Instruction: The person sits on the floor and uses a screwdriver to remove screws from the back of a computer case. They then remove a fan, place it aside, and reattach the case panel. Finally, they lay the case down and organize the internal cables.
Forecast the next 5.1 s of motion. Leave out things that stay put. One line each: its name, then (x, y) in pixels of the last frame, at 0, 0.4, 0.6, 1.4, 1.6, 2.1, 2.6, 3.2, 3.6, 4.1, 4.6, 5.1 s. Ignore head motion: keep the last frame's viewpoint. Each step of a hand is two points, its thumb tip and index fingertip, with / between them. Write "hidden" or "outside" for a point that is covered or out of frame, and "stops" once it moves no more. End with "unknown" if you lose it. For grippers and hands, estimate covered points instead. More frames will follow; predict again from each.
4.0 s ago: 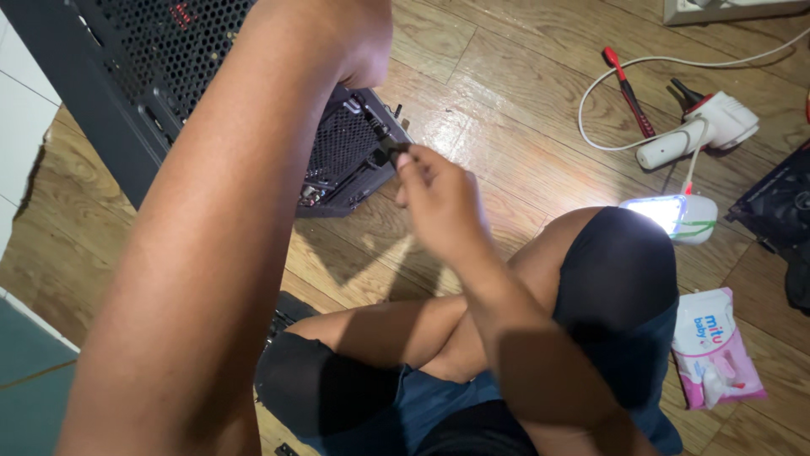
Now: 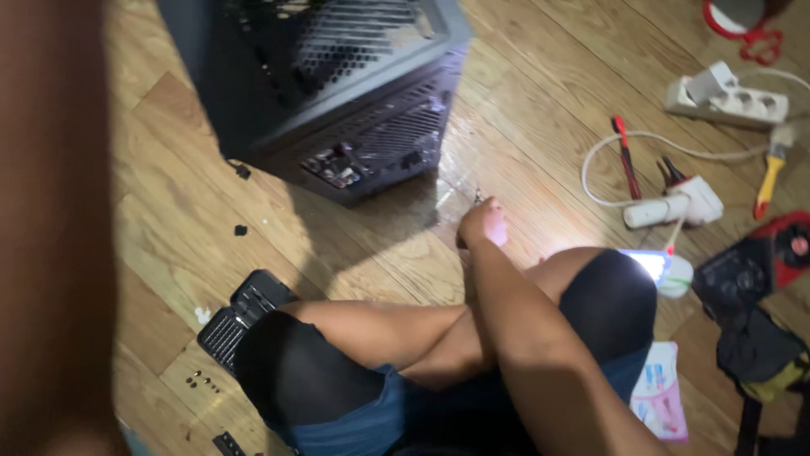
black computer case: (323, 89) (323, 89) (323, 89) (352, 10) (336, 31) (362, 50) (322, 100) (353, 124) (353, 124) (353, 124) (353, 124) (332, 121)
silver precision screwdriver: (478, 198) (482, 200) (484, 202) (493, 209) stops
thin black fan cable with connector: hidden hidden hidden (476, 87) (476, 87) (476, 87) (401, 213) (401, 187) (431, 145) (415, 153) (374, 124) hidden
left hand: (443, 58)/outside (378, 55)/outside (360, 70)/outside (275, 195)/(265, 151) (251, 210)/(264, 162) (238, 108)/(276, 91) (225, 206)/(232, 187) (335, 250)/(334, 246) (339, 202)/(320, 183) (301, 192)/(313, 191) (209, 287)/(217, 293) (149, 120)/(167, 121)
right hand: (475, 209)/(491, 205) (463, 147)/(451, 145) (455, 144)/(438, 151) (450, 101)/(427, 79) (427, 142)/(423, 107) (343, 212)/(361, 165) (382, 213)/(393, 221) (371, 187)/(385, 187) (353, 174)/(351, 164) (337, 195)/(332, 181) (313, 155)/(309, 145) (251, 173)/(234, 169)

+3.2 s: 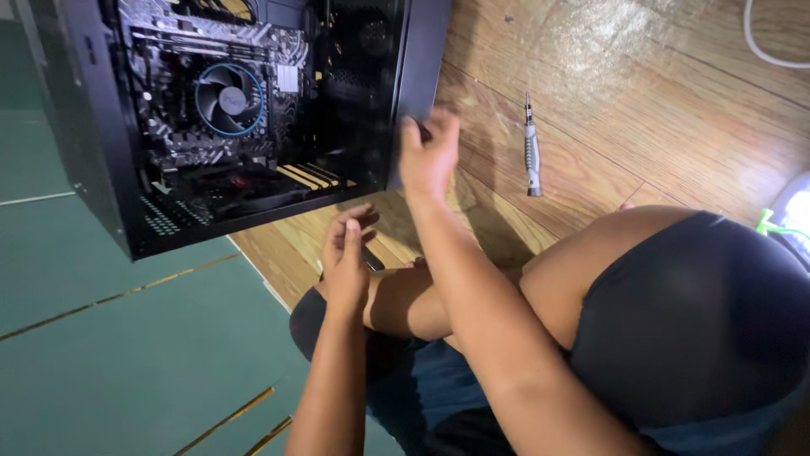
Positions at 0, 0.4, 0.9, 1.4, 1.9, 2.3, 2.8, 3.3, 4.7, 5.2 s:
black computer case: (240, 108) (240, 108) (240, 108) (240, 108) (254, 91) (250, 95) (191, 104) (191, 104) (160, 4) (155, 6)
thin black fan cable with connector: (418, 129) (266, 166) (243, 188) (211, 134) hidden hidden hidden (134, 166) hidden hidden
left hand: (353, 223)/(363, 210) (275, 210)/(243, 195) (226, 210)/(245, 202) (226, 283)/(247, 280) (155, 123)/(176, 114) (162, 113)/(181, 103) (119, 110)/(131, 91) (148, 159)/(153, 163) (119, 126)/(120, 116) (127, 169)/(139, 118)
right hand: (409, 119)/(430, 112) (274, 176)/(272, 159) (264, 206)/(261, 185) (236, 154)/(235, 137) (270, 140)/(257, 138) (246, 124)/(235, 121) (246, 120)/(241, 108) (403, 93)/(400, 85) (324, 230)/(339, 195) (299, 241)/(318, 188)

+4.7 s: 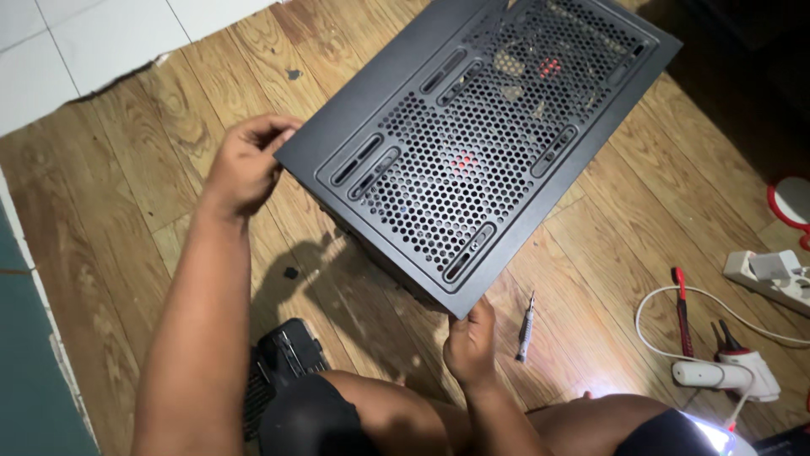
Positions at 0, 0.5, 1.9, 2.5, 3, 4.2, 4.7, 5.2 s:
black computer case: (475, 152) (475, 152) (405, 161) (555, 199) (543, 176) (511, 219) (512, 214) (494, 225)
left hand: (292, 133)/(300, 129) (261, 160)/(299, 137) (341, 196)/(288, 176) (501, 347)/(462, 300) (369, 151)/(368, 139) (434, 105)/(398, 122) (460, 113)/(428, 115) (456, 123)/(433, 123)
right hand: (458, 307)/(443, 287) (432, 305)/(443, 276) (471, 294)/(486, 269) (578, 301)/(577, 282) (592, 279)/(588, 263) (542, 273)/(535, 257) (532, 271)/(526, 258) (531, 280)/(529, 272)

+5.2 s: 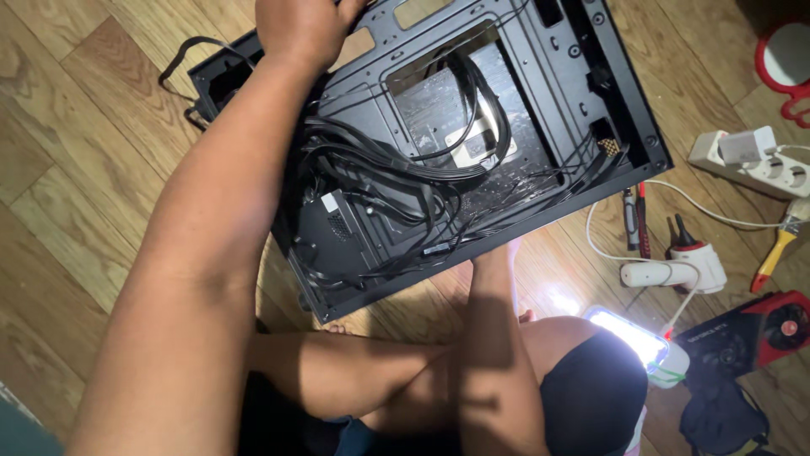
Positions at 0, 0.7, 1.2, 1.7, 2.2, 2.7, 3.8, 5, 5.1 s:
black computer case: (437, 146) (427, 147) (432, 147) (405, 180) stops
black power supply cable with connector: hidden hidden hidden hidden hidden hidden (308, 161) (332, 233) (309, 254)
left hand: outside (378, 8)/(329, 8) (352, 4)/outside (353, 282)/(338, 232) (440, 372)/(425, 280) (274, 235)/(247, 200) (326, 118)/(310, 116) (344, 198)/(361, 165) (326, 200)/(344, 163)
right hand: (484, 200)/(481, 188) (515, 207)/(500, 189) (515, 200)/(500, 185) (543, 269)/(538, 221) (434, 310)/(438, 233) (522, 319)/(514, 256) (498, 258)/(500, 243) (554, 187)/(552, 153) (538, 186)/(533, 150)

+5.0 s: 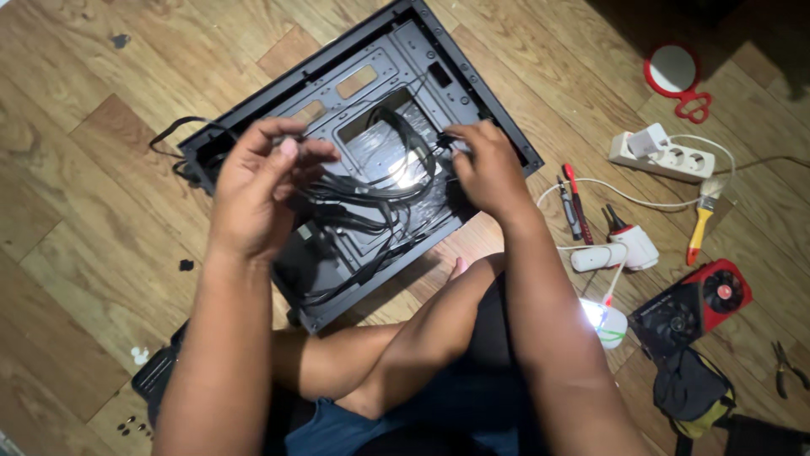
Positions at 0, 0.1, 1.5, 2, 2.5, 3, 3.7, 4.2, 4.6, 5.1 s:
thin black fan cable with connector: (447, 141) (440, 146) (349, 174) (370, 167) (369, 170) (365, 169) (372, 187) (373, 192) (370, 172) (284, 150)
black power supply cable with connector: (289, 171) (275, 183) (388, 172) (402, 163) (395, 170) (390, 172) (391, 196) (391, 201) (387, 185) (298, 178)
left hand: (292, 144)/(301, 127) (279, 143)/(289, 123) (343, 179)/(334, 175) (367, 173)/(362, 150) (366, 179)/(356, 155) (364, 177)/(349, 157) (368, 195)/(367, 184) (371, 198)/(368, 190) (372, 187)/(372, 159) (285, 157)/(283, 127)
right hand: (455, 151)/(447, 128) (447, 155)/(437, 130) (404, 167)/(400, 161) (415, 160)/(405, 143) (403, 169)/(399, 149) (400, 173)/(399, 150) (394, 200)/(373, 203) (394, 204)/(376, 199) (390, 196)/(375, 200) (398, 263)/(391, 233)

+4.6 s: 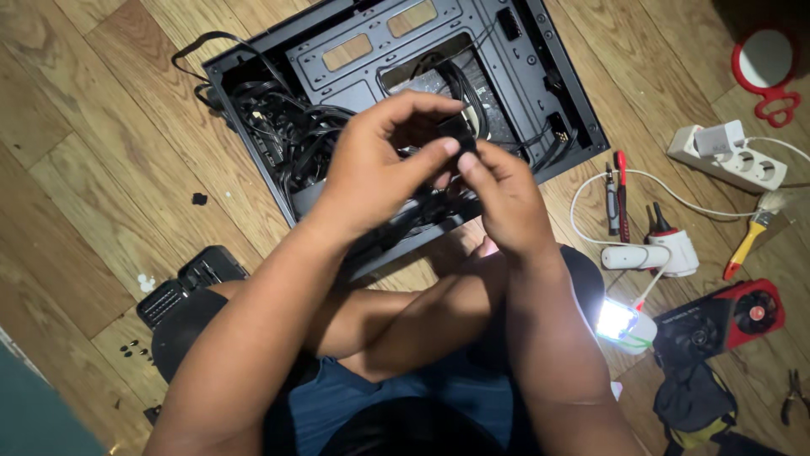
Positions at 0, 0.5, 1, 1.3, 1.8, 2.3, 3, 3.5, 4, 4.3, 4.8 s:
thin black fan cable with connector: (452, 127) (355, 81) (340, 82) (353, 72) outside (464, 101) hidden hidden hidden hidden hidden
black power supply cable with connector: (464, 144) (366, 120) (359, 117) (375, 112) (482, 31) (474, 143) hidden hidden hidden hidden (448, 117)
thin black cable with flat plug: hidden (453, 212) (486, 211) (603, 156) (649, 174) (529, 147) (497, 109) (484, 112) (519, 102) (539, 123) (470, 163)
left hand: (451, 146)/(457, 110) (357, 91)/(358, 50) (343, 92)/(342, 54) (356, 85)/(353, 41) outside (461, 121)/(471, 75) (403, 119)/(423, 117) (490, 113)/(475, 97) (513, 97)/(506, 100) (499, 123)/(507, 99) (450, 102)/(437, 73)
right hand: (463, 158)/(442, 158) (449, 231)/(447, 196) (480, 231)/(473, 201) (597, 183)/(607, 134) (653, 172)/(651, 162) (517, 155)/(526, 145) (497, 127)/(500, 118) (478, 136)/(473, 133) (556, 139)/(556, 122) (535, 135)/(522, 131) (478, 171)/(461, 176)

